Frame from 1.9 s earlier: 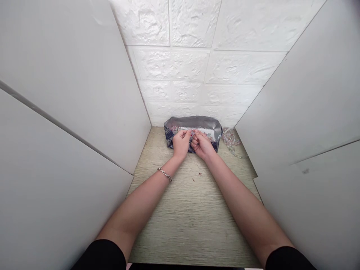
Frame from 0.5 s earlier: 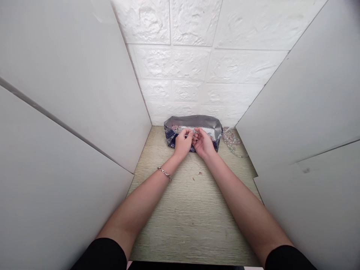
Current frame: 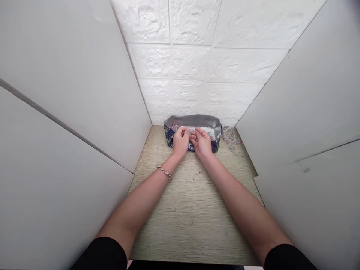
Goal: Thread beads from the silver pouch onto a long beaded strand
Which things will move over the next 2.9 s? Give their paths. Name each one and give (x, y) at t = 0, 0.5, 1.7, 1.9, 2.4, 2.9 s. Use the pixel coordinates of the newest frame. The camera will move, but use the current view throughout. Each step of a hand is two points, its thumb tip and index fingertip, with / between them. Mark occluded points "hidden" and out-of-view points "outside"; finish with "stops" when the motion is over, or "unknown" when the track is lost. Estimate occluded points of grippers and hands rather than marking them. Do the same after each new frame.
left hand: (189, 130)/(190, 132) (190, 131)/(191, 133) (195, 135)/(196, 138) stops

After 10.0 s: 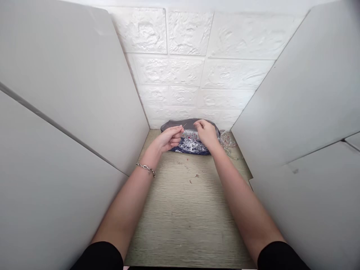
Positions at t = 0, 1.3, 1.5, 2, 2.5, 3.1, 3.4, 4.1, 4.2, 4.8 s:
thin beaded strand: (186, 133) (189, 148) (187, 146) stops
handful of small beads: hidden hidden (199, 128) (198, 131) (194, 139) (193, 140) (193, 136) hidden hidden hidden
left hand: (182, 127)/(182, 133) (190, 146)/(187, 149) (188, 143)/(186, 146) (185, 138)/(185, 142) (187, 139)/(186, 142) (188, 139)/(188, 144) stops
right hand: (196, 124)/(193, 126) (208, 118)/(203, 125) (203, 125)/(203, 126) (200, 126)/(197, 121) (196, 134)/(192, 131) (194, 138)/(192, 132) (193, 137)/(194, 130) (198, 126)/(195, 127) (199, 125)/(195, 127) (205, 126)/(202, 133)

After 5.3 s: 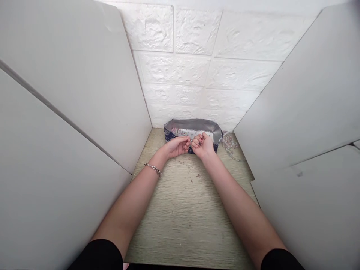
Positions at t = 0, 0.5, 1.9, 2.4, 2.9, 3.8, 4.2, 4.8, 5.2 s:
right hand: (203, 132)/(202, 138) (202, 132)/(199, 138) (197, 134)/(198, 127) (195, 136)/(192, 132) (194, 137)/(193, 132) (197, 132)/(195, 133) (196, 132)/(194, 133) stops

